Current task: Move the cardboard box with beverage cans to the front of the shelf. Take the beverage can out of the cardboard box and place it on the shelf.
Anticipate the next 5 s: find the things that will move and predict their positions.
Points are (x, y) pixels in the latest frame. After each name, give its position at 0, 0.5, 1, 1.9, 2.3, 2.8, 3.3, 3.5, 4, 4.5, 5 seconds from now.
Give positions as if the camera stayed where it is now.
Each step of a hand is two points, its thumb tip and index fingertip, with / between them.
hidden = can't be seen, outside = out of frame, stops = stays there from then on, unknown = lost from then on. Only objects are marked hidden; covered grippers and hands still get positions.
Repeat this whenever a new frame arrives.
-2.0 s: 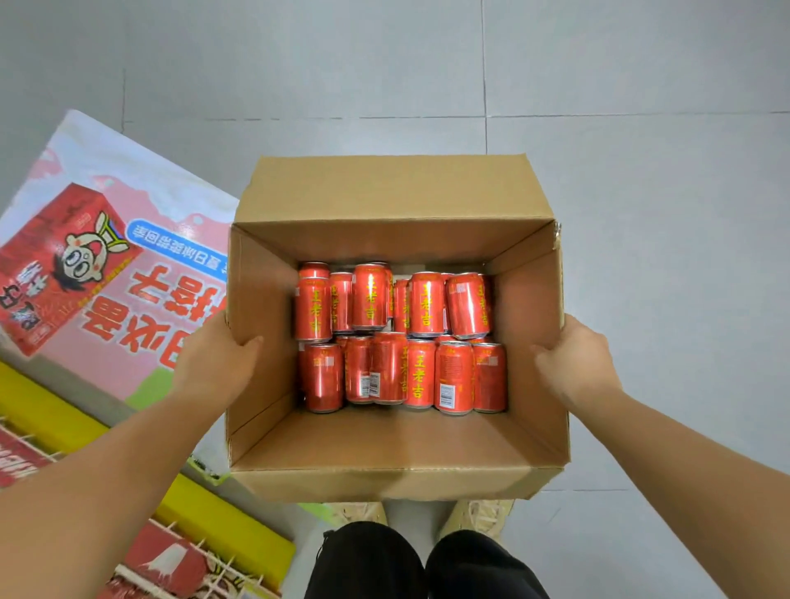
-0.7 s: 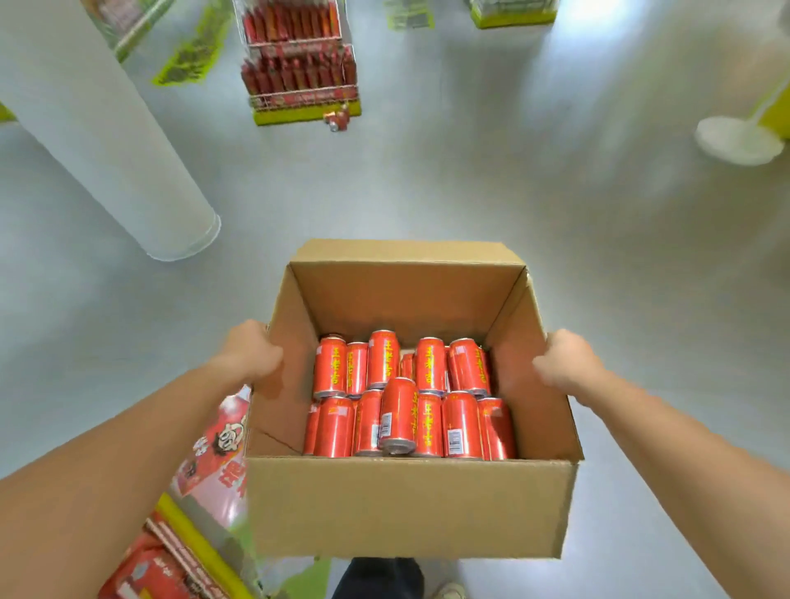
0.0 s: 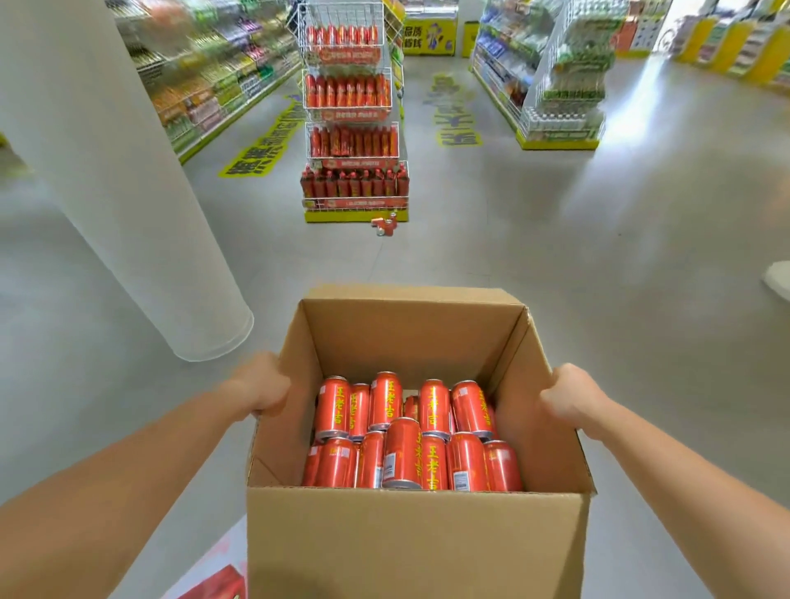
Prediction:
open cardboard box: (417, 432) (377, 249) (341, 171) (313, 129) (311, 146) (319, 183) (325, 208) stops
red beverage can: (332, 409) (332, 409) (332, 409) (332, 409) (332, 409) (332, 409) (332, 409) (332, 409) (332, 409) (332, 409) (313, 224)
red beverage can: (401, 453) (401, 453) (401, 453) (401, 453) (401, 453) (401, 453) (401, 453) (401, 453) (401, 453) (401, 453) (326, 226)
left hand: (270, 392)/(274, 394) (277, 231)/(278, 236) (271, 163)/(272, 165) (268, 126)/(269, 123) (277, 142)/(277, 144) (291, 187)/(291, 183) (299, 208)/(299, 208) (300, 209)/(300, 209) (301, 208)/(299, 208) (316, 210)/(311, 206) (315, 225)/(310, 225)
right hand: (558, 399)/(553, 403) (461, 216)/(458, 218) (399, 153)/(395, 150) (351, 120)/(348, 121) (344, 145)/(343, 145) (348, 183)/(345, 181) (353, 211)/(351, 209) (354, 212)/(353, 210) (353, 210)/(356, 210) (337, 209)/(343, 206) (324, 223)/(331, 227)

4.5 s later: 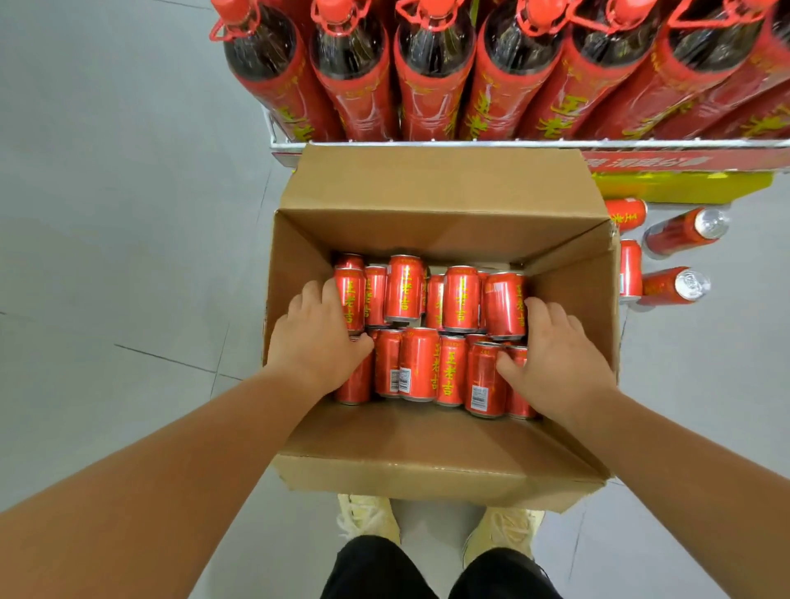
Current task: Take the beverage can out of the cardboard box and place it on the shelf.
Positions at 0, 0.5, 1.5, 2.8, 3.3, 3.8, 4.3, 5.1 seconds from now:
red beverage can: (420, 364) (428, 373) (451, 331) hidden hidden hidden hidden hidden
left hand: (371, 329)/(336, 280) (361, 318)/(338, 299) (369, 320)/(332, 289) unknown
right hand: (493, 348)/(522, 301) (407, 350)/(436, 339) (410, 329)/(450, 297) unknown

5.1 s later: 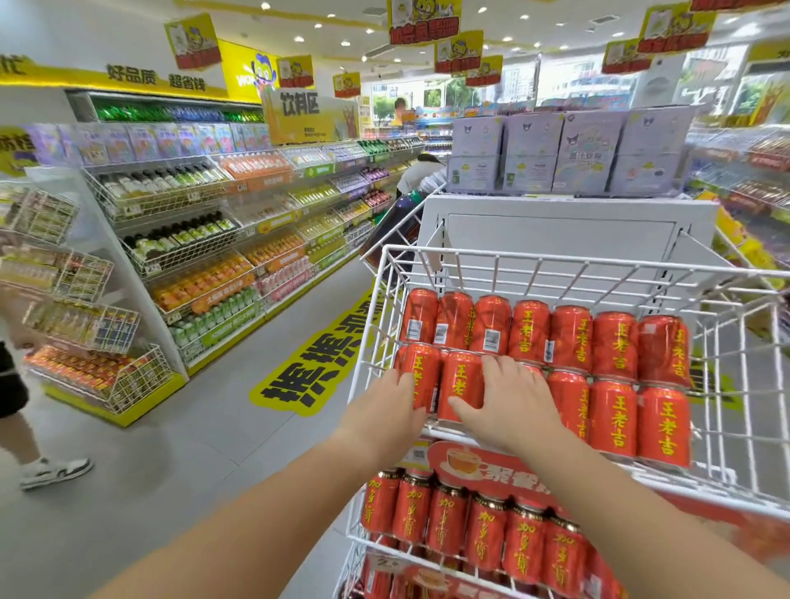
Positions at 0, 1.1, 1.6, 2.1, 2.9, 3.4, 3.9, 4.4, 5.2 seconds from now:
red beverage can: outside outside outside outside outside outside outside outside (431, 406)
red beverage can: outside outside outside outside outside outside outside outside (558, 425)
left hand: (423, 405)/(408, 395) outside outside outside outside outside outside outside (455, 457)/(433, 428)
right hand: (450, 391)/(483, 359) outside outside outside outside outside outside outside (518, 429)/(569, 408)

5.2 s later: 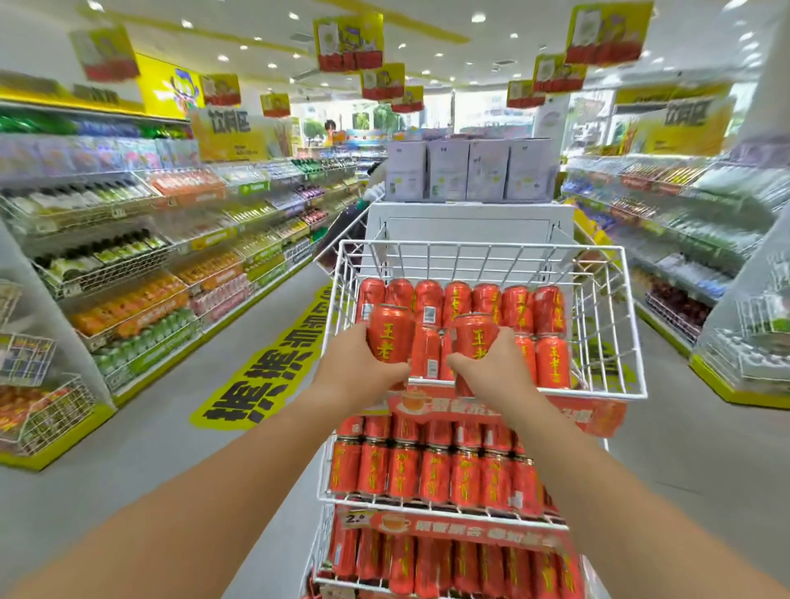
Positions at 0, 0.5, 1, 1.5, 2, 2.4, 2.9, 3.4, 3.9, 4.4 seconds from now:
red beverage can: (390, 342) (448, 330) (453, 343) (449, 347) (444, 350) stops
red beverage can: (475, 350) (492, 343) (488, 353) (484, 354) stops
left hand: (409, 372)/(392, 357) (461, 351)/(445, 350) (463, 357)/(440, 348) (465, 362)/(432, 332) (457, 367)/(424, 322) (462, 368)/(436, 330) (408, 421)/(389, 367) (344, 555)/(338, 484) outside outside
right hand: (450, 354)/(482, 339) (471, 344)/(486, 337) (469, 349)/(489, 348) (475, 354)/(489, 342) (471, 363)/(483, 343) (472, 357)/(490, 338) (430, 399)/(464, 365) (394, 542)/(430, 489) outside outside

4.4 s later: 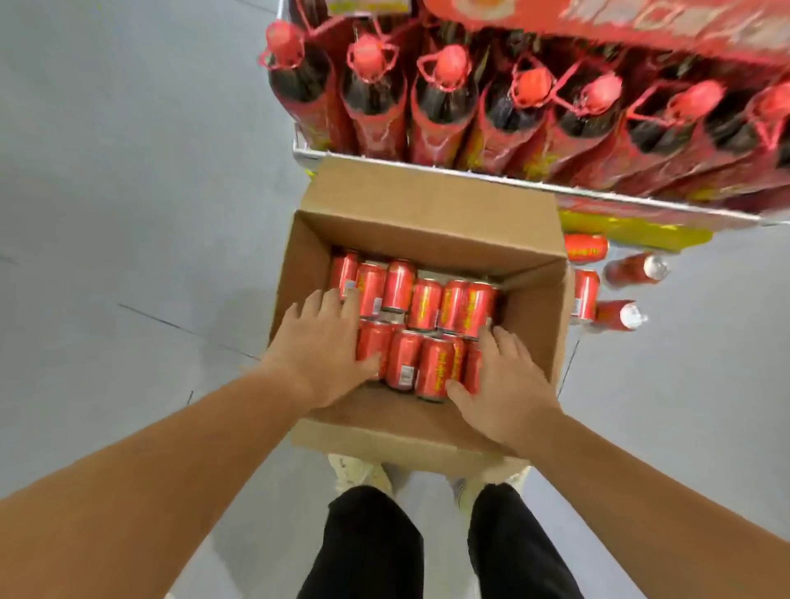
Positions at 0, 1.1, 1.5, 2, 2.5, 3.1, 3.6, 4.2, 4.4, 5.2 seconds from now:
red beverage can: (373, 347) (373, 353) (374, 345) (343, 286) hidden hidden hidden hidden hidden hidden
red beverage can: (434, 368) (434, 367) (439, 363) (476, 300) hidden hidden hidden hidden hidden hidden
left hand: (381, 351)/(353, 288) (391, 350)/(364, 319) (393, 354)/(369, 319) (391, 302)/(339, 236) unknown
right hand: (445, 372)/(479, 318) (419, 360)/(445, 346) (424, 360)/(446, 341) (449, 300)/(487, 267) unknown

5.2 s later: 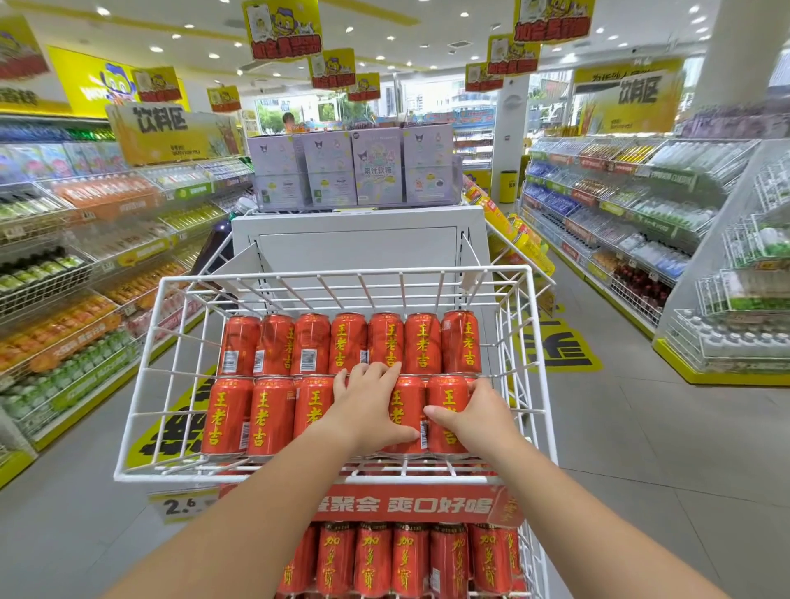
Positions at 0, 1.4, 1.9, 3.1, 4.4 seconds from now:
left hand: (420, 429)/(398, 358) (318, 493)/(305, 392) outside/(142, 580) outside outside
right hand: (424, 405)/(456, 389) (354, 461)/(404, 399) outside/(252, 590) outside outside

